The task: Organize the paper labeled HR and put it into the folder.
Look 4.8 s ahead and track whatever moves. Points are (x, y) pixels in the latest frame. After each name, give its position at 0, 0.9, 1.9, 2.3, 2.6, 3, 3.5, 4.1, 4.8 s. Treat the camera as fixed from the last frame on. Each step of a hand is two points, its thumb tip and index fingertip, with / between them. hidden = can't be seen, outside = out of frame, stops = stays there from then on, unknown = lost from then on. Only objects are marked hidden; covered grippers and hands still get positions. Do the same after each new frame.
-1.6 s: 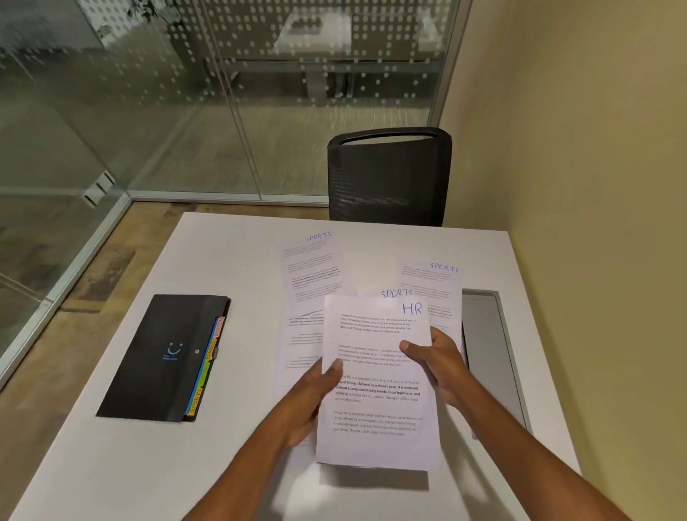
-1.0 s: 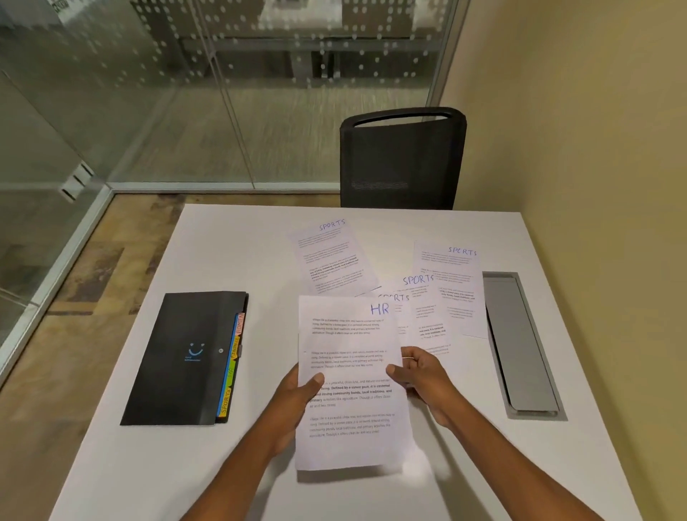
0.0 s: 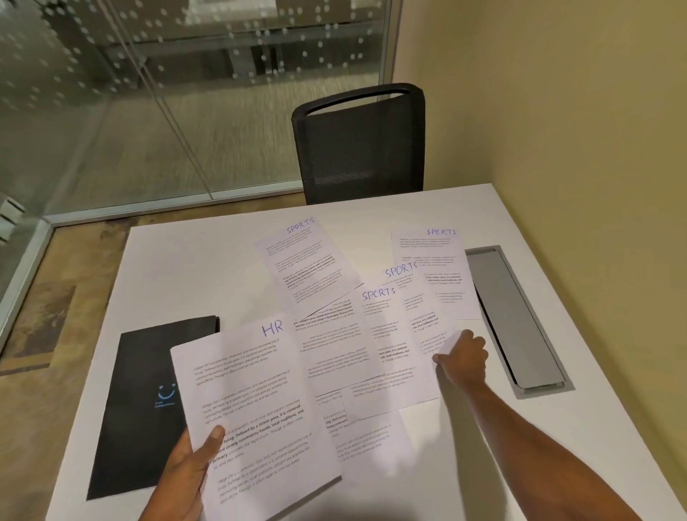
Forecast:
stack of papers labeled HR: (255, 417) (268, 406) (272, 412) (264, 414) (263, 414) (260, 416) (258, 409) (252, 403) (250, 405)
paper sheet labeled SPORTS: (419, 319) (467, 316) (475, 313) stops
paper sheet labeled SPORTS: (383, 347) (383, 347) (381, 343) (382, 335) (403, 342) (453, 334) stops
paper sheet labeled SPORTS: (309, 264) (309, 264) (309, 264) (309, 264) (309, 264) (309, 264) (309, 264) (309, 263) (384, 250)
left hand: (225, 435)/(227, 407) (239, 424)/(240, 397) (243, 428)/(242, 403) (235, 431)/(234, 404) (234, 433)/(233, 406) (231, 432)/(229, 408) (230, 426)/(227, 402) (222, 424)/(218, 403) (222, 425)/(219, 405)
right hand: (435, 364)/(463, 349) (454, 363)/(472, 354) (411, 391)/(415, 370) (406, 376)/(413, 362) (434, 366)/(443, 346) (492, 366)/(510, 351) (387, 324)/(408, 309) (355, 284)/(365, 279) (431, 276)/(436, 279)

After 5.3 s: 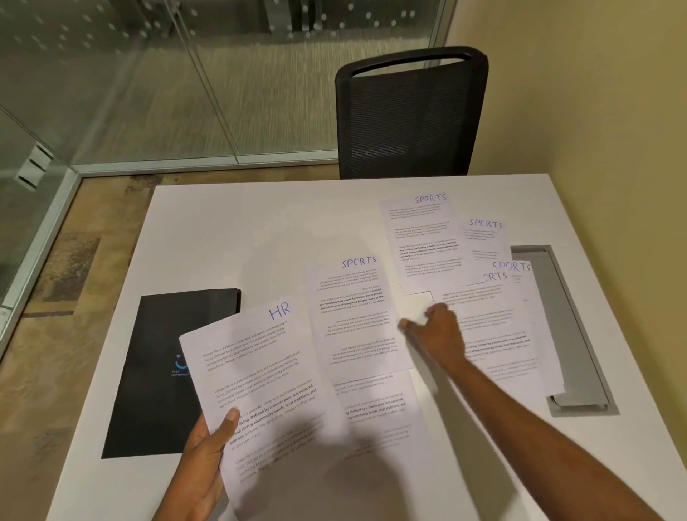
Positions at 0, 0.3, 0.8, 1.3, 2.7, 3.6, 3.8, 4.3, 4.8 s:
stack of papers labeled HR: (266, 400) (273, 407) (257, 413) (252, 417) (281, 408) (356, 375) (362, 374) (369, 358) (361, 367)
paper sheet labeled HR: (372, 403) (372, 403) (372, 403) (372, 403) (420, 358) (378, 339) (373, 347) (370, 348) (362, 360)
paper sheet labeled SPORTS: (356, 316) (355, 315) (348, 281) (346, 266) stops
left hand: (239, 416)/(236, 393) (239, 424)/(238, 399) (227, 431)/(225, 407) (224, 430)/(224, 413) (247, 417)/(246, 394) (303, 364)/(312, 342) (297, 354)/(318, 338) (325, 378)/(323, 352) (327, 377)/(323, 359)
right hand: (395, 327)/(425, 323) (371, 363)/(405, 340) (388, 305)/(398, 297) (386, 293)/(393, 282) (446, 361)/(451, 353) (411, 354)/(407, 329) (402, 364)/(399, 337) (395, 370)/(400, 343) (386, 379)/(390, 353)

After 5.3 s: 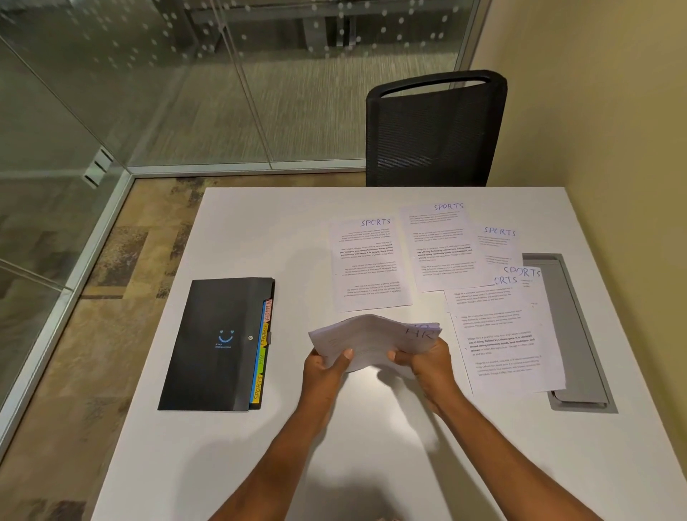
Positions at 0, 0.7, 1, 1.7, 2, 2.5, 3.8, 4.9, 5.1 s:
stack of papers labeled HR: (372, 342) (372, 344) (347, 337) (350, 348) (349, 347) (349, 346) (356, 347) (347, 359) (349, 358)
paper sheet labeled HR: (374, 342) (372, 344) (346, 337) (346, 347) (342, 346) (342, 345) (351, 347) (343, 360) (345, 359)
black smiley folder with colored tabs: (219, 341) (219, 341) (219, 341) (219, 341) (219, 341) (217, 340) (210, 339) (233, 332) (235, 335)
left hand: (350, 353)/(342, 339) (343, 357)/(338, 341) (322, 348)/(318, 335) (254, 375)/(234, 357) (259, 376)/(230, 358) (262, 385)/(230, 356) (228, 375)/(228, 354) (259, 383)/(225, 351) (252, 385)/(225, 352)
right hand: (392, 360)/(396, 336) (394, 363)/(395, 344) (385, 353)/(385, 345) (381, 360)/(388, 360) (380, 362)/(390, 364) (378, 360)/(381, 355) (385, 357)/(394, 317) (377, 365)/(365, 360) (377, 363)/(367, 358)

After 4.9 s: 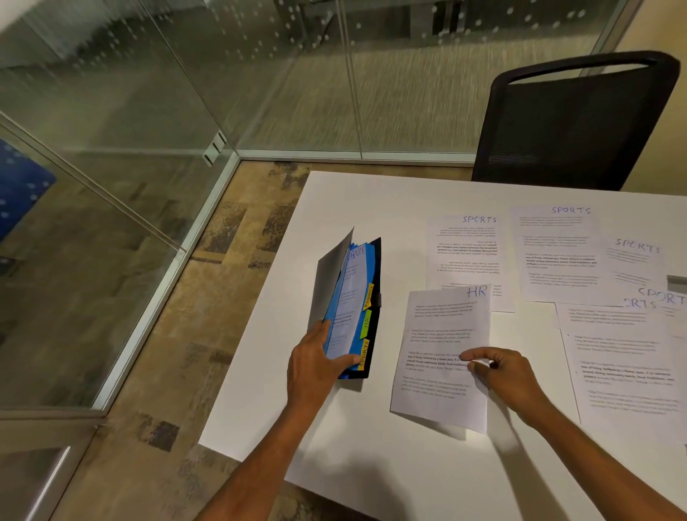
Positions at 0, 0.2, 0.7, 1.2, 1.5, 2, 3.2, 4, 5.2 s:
stack of papers labeled HR: (443, 354) (446, 354) (448, 351) (451, 350) (452, 339) (447, 310) (365, 324) (355, 326) (363, 331)
paper sheet labeled HR: (443, 354) (446, 354) (448, 351) (451, 350) (452, 339) (447, 310) (365, 324) (355, 326) (363, 331)
black smiley folder with colored tabs: (341, 306) (341, 309) (341, 308) (341, 310) (340, 315) (337, 317) (329, 311) (344, 321) (339, 322)
left hand: (358, 359)/(327, 323) (349, 360)/(327, 324) (338, 357)/(325, 325) (329, 369)/(332, 335) (327, 356)/(325, 335) (317, 356)/(320, 331) (315, 355)/(322, 329) (333, 360)/(337, 334) (347, 355)/(343, 339)
right hand: (475, 367)/(464, 359) (476, 366)/(467, 358) (479, 364)/(469, 356) (482, 362)/(474, 353) (483, 350)/(478, 340) (479, 325)/(473, 314) (392, 326)/(382, 320) (375, 340)/(368, 328) (416, 335)/(407, 330)

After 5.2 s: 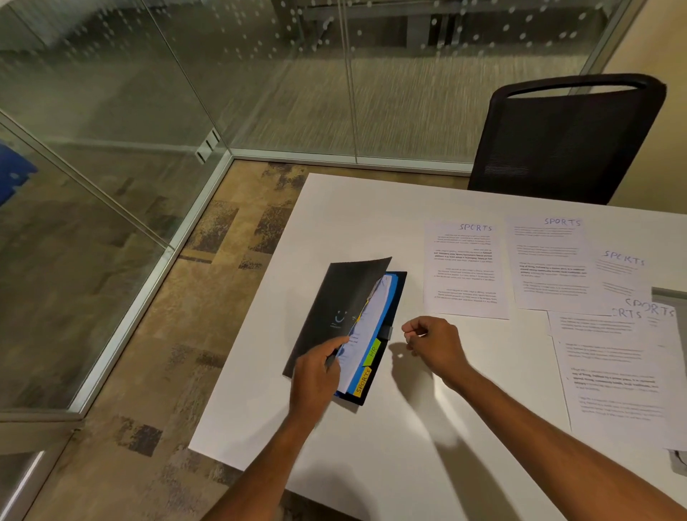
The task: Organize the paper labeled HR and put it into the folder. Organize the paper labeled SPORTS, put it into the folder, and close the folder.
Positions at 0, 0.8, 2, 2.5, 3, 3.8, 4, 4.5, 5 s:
paper sheet labeled SPORTS: (668, 367) (668, 367) (668, 367) (667, 354) (660, 346) (663, 333) (663, 330) outside outside
paper sheet labeled SPORTS: (608, 376) (608, 376) (608, 376) (599, 374) (610, 386) (607, 374) (614, 374) (635, 380) outside
paper sheet labeled SPORTS: (552, 263) (552, 263) (552, 263) (552, 263) (550, 283) (565, 281) (565, 281) (578, 288) (608, 294)
paper sheet labeled SPORTS: (622, 281) (622, 281) (622, 281) (622, 281) (614, 290) (609, 289) (613, 287) (632, 290) (668, 288)
left hand: (347, 359)/(342, 342) (365, 366)/(359, 366) (568, 379)/(539, 344) (595, 379)/(561, 332) (603, 413)/(573, 364) (591, 420)/(587, 382) (593, 420)/(586, 382) (586, 401)/(580, 378) (586, 392)/(570, 365)
right hand: (416, 340)/(406, 335) (449, 374)/(444, 367) (634, 392)/(668, 394) (623, 387)/outside (609, 379)/(677, 366) (629, 356)/(678, 339) (644, 353)/(671, 340) outside outside

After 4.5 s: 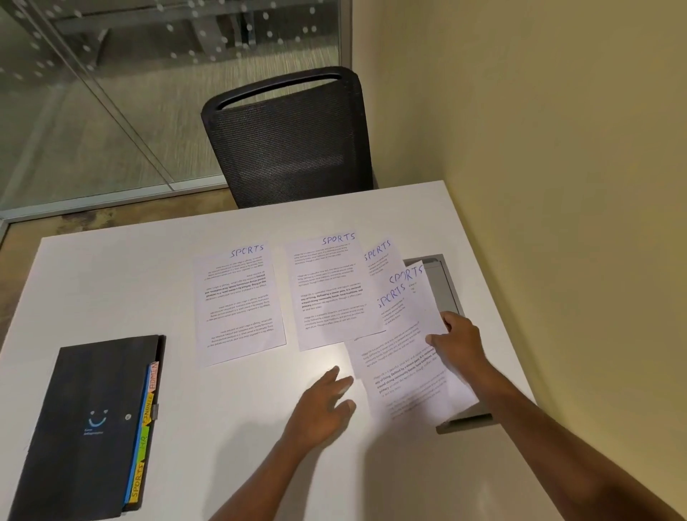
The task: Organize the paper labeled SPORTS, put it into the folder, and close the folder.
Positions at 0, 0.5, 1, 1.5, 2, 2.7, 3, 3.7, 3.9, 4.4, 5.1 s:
paper sheet labeled SPORTS: (426, 312) (453, 315) (477, 291) (441, 291) (395, 291) hidden hidden hidden hidden hidden hidden
paper sheet labeled SPORTS: (399, 358) (436, 364) (459, 346) (404, 366) (343, 347) (336, 344) (340, 341) (344, 301) stops
paper sheet labeled SPORTS: (333, 289) (343, 293) (340, 294) (340, 294) (340, 294) (340, 294) (340, 294) (339, 267) (338, 260) (338, 242) (334, 239)
paper sheet labeled SPORTS: (383, 272) (394, 267) (394, 237) (330, 230) (328, 257) hidden hidden hidden hidden hidden hidden
left hand: (352, 406)/(350, 381) (348, 398)/(340, 371) (358, 389)/(340, 386) (335, 325)/(341, 310) (304, 335)/(300, 319) (306, 354)/(298, 336) (311, 360)/(302, 342) (319, 329)/(314, 319) (323, 321)/(316, 318) (321, 326)/(308, 310) (319, 328)/(310, 313)
right hand: (430, 340)/(430, 326) (469, 341)/(462, 328) (493, 319)/(485, 300) (436, 338)/(432, 305) (379, 336)/(378, 305) (361, 349)/(365, 321) (356, 357)/(360, 326) (372, 323)/(369, 306) (375, 316)/(372, 303) (374, 316)/(380, 300) (374, 304)/(371, 292)

